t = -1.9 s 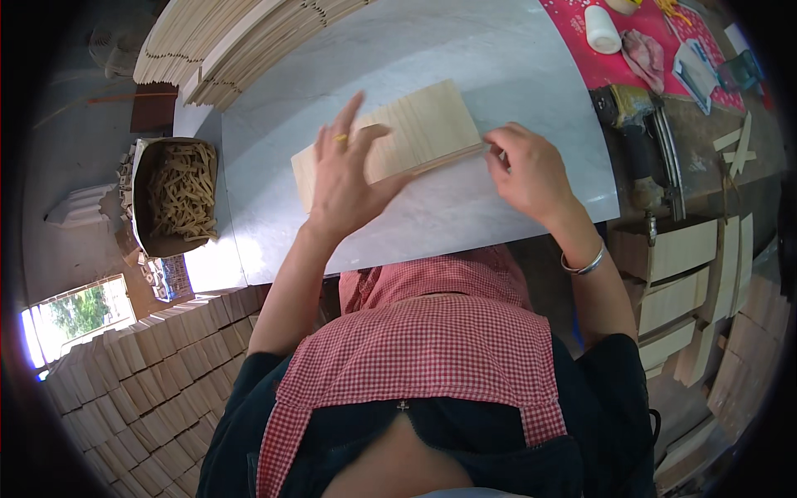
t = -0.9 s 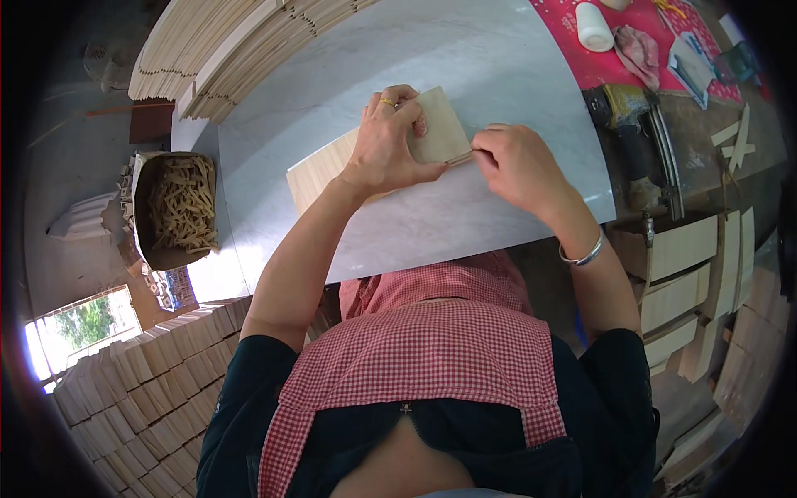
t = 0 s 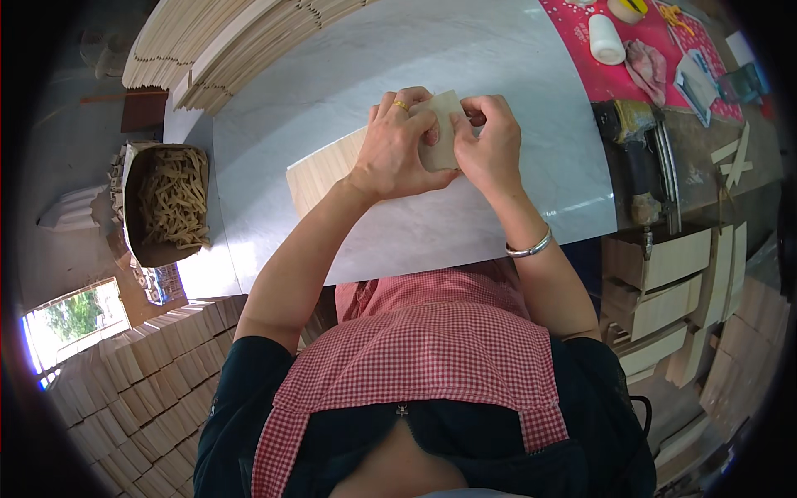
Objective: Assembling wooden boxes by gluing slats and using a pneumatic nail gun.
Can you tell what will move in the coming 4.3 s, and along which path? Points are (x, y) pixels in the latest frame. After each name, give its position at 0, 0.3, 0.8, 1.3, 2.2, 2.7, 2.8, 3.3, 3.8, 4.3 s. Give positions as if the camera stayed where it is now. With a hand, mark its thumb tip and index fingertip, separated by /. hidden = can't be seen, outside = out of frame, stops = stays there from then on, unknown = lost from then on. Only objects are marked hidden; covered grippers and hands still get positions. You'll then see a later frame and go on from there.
wooden box: (371, 152) (377, 154) (379, 155) (384, 150) (388, 150) (389, 152) (389, 153) (389, 154) (389, 155) (379, 157)
yellow pneumatic nail gun: (636, 147) (636, 147) (639, 128) (595, 164) (556, 144) (548, 126) (547, 125) (513, 66) (509, 60) (491, 44)
left hand: (447, 167)/(427, 140) (452, 160)/(430, 134) (468, 154)/(450, 120) (470, 149)/(453, 115) (473, 149)/(457, 111) unknown
right hand: (459, 118)/(463, 107) (501, 121)/(509, 99) (638, 164)/(659, 144) (588, 189)/(602, 186) (540, 179)/(557, 179) (532, 158)/(550, 164) (531, 156)/(550, 164) (507, 96)/(531, 105) (505, 92)/(529, 97) (501, 76)/(528, 81)

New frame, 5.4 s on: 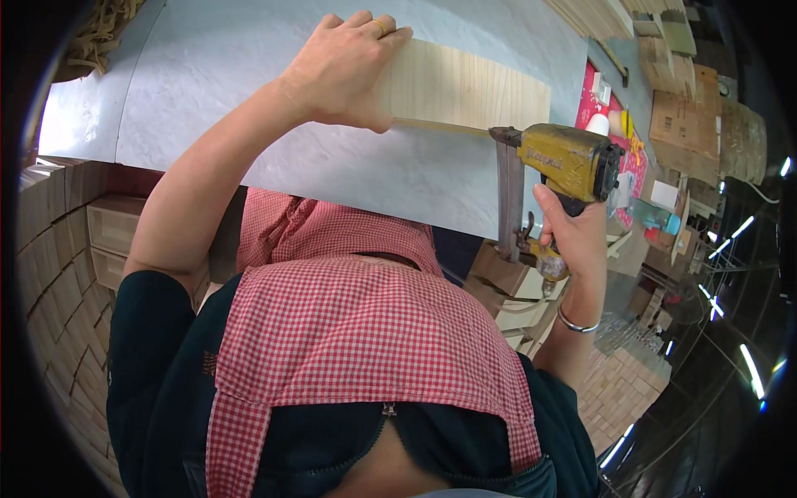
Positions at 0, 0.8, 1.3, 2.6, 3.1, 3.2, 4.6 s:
wooden box: (442, 87) (443, 78) (443, 75) (423, 85) (449, 85) (458, 88) (457, 98)
yellow pneumatic nail gun: (560, 169) (505, 154) (503, 150) (500, 41) (566, 59) (570, 65) (559, 85)
left hand: (367, 97)/(396, 29) (375, 111)/(403, 40) (384, 115)/(416, 30) (389, 108)/(349, 41) (415, 113)/(406, 54) (426, 113)/(423, 57) (445, 117)/(457, 82)
right hand: (536, 189)/(541, 192) (473, 187)/(484, 168) (467, 185)/(479, 167) (482, 72)/(496, 74) (541, 86)/(549, 84) (547, 90)/(555, 89) (541, 111)/(549, 128)

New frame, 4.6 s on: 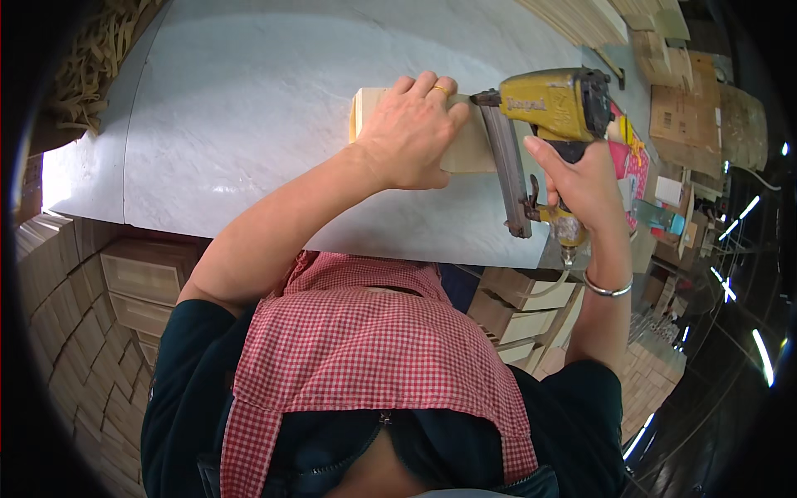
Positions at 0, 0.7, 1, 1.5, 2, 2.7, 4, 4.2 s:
wooden box: (448, 134) (303, 102) (281, 92) (132, 326) (164, 322) (164, 319) hidden hidden
yellow pneumatic nail gun: (552, 115) (585, 202) (575, 197) hidden hidden (604, 232) stops
left hand: (438, 154)/(448, 117) (259, 114)/(263, 101) (240, 144)/(231, 126) (172, 359)/(164, 349) (186, 342)/(183, 337) (172, 331)/(172, 325) outside outside
right hand: (532, 148)/(541, 161) (576, 224)/(594, 212) (567, 214)/(588, 206) (582, 171)/(589, 168) (572, 158)/(579, 150) (531, 128)/(549, 108) (643, 64)/(619, 71) (630, 92)/(606, 95)

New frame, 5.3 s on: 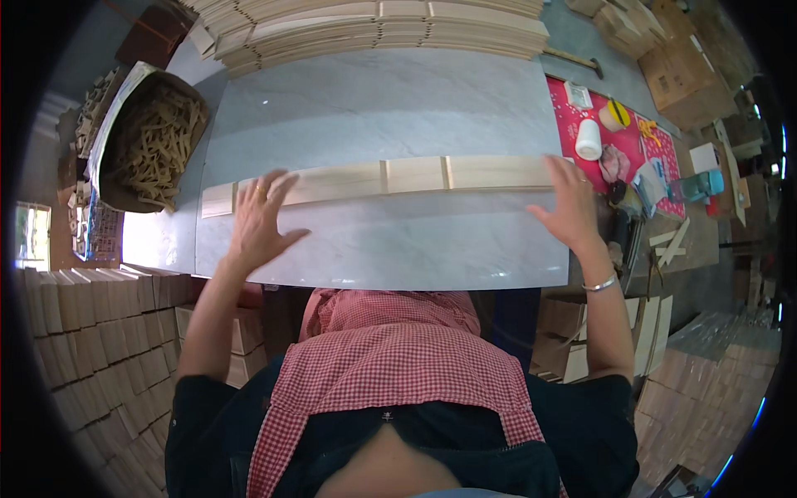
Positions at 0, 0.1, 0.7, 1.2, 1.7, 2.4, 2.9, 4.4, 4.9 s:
bunch of grooved wooden slats: (392, 177) (389, 178) (379, 155) (390, 171) (393, 185) (405, 183) (405, 179) (400, 178) (394, 185)
left hand: (297, 218)/(296, 180) (275, 207)/(276, 171) (260, 190)/(266, 161) (266, 226)/(267, 191) (271, 250)/(265, 216) (261, 260)/(249, 227) (246, 253)/(216, 222) unknown
right hand: (541, 196)/(550, 160) (526, 192)/(522, 156) (529, 172)/(519, 149) (524, 220)/(517, 191) (519, 248)/(518, 217) (528, 253)/(538, 229) (562, 235)/(571, 219) (560, 180)/(566, 165) (561, 157)/(566, 145)

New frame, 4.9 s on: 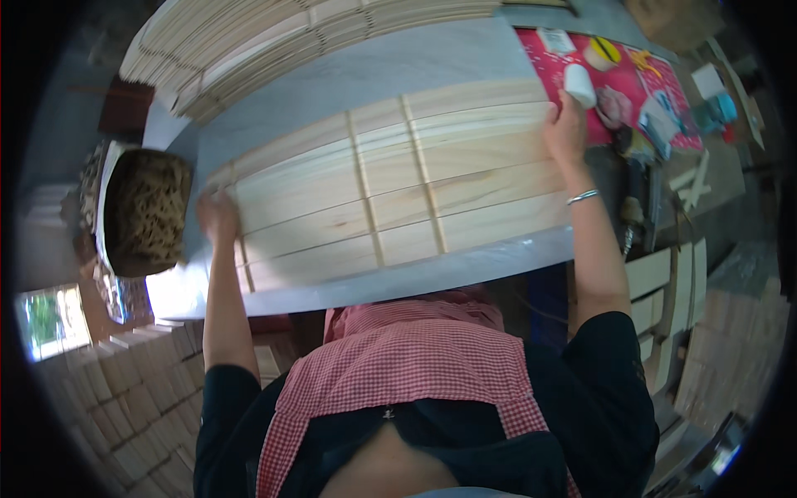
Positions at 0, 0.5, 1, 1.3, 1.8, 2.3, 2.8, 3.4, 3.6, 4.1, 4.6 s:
bunch of grooved wooden slats: (384, 184) (383, 186) (382, 185) (381, 182) (382, 179) (380, 181) (386, 155) stops
left hand: (224, 194)/(213, 193) (230, 183)/(218, 181) (231, 182)/(220, 182) (231, 181)/(217, 182) (234, 178)/(215, 179) (317, 274)/(291, 224) (312, 254)/(287, 206) (234, 216)/(212, 214) (230, 217)/(212, 217) (228, 220)/(212, 218) (228, 238)/(215, 237)
right hand: (553, 111)/(555, 97) (548, 108)/(550, 99) (550, 107)/(551, 98) (549, 103)/(550, 90) (546, 104)/(551, 90) (527, 227)/(533, 178) (520, 206)/(526, 159) (556, 147)/(563, 131) (556, 145)/(562, 131) (565, 149)/(569, 136) (567, 170)/(571, 159)

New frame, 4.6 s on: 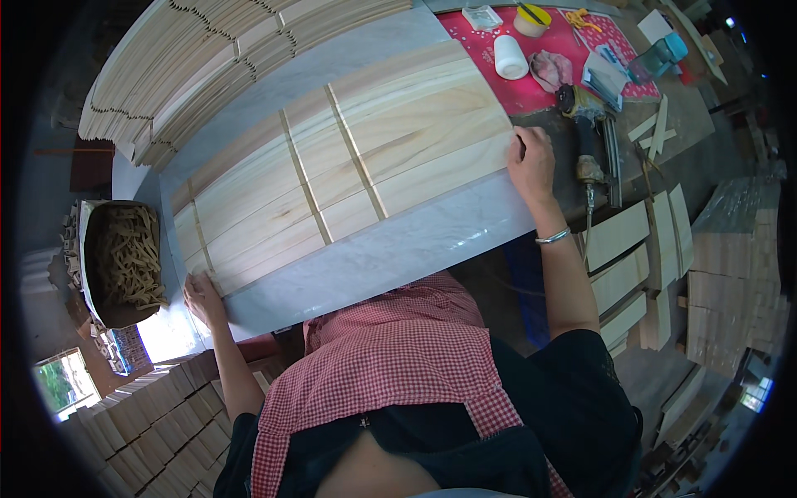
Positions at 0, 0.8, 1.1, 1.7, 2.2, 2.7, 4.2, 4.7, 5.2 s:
white glue bottle with red nozzle: (509, 56) (531, 56) (536, 60) (502, 51) (519, 69) (542, 102) (554, 123) (535, 94) (516, 64)
left hand: (201, 275)/(190, 276) (212, 251)/(192, 243) (363, 203)/(339, 150) unknown
right hand: (512, 143)/(513, 131) (521, 57)/(547, 56) (547, 54)/(555, 65) (507, 39)/(517, 57) (525, 59)/(538, 72) (549, 92)/(561, 103) (560, 114)/(570, 122) (540, 84)/(552, 96) (520, 53)/(535, 67)

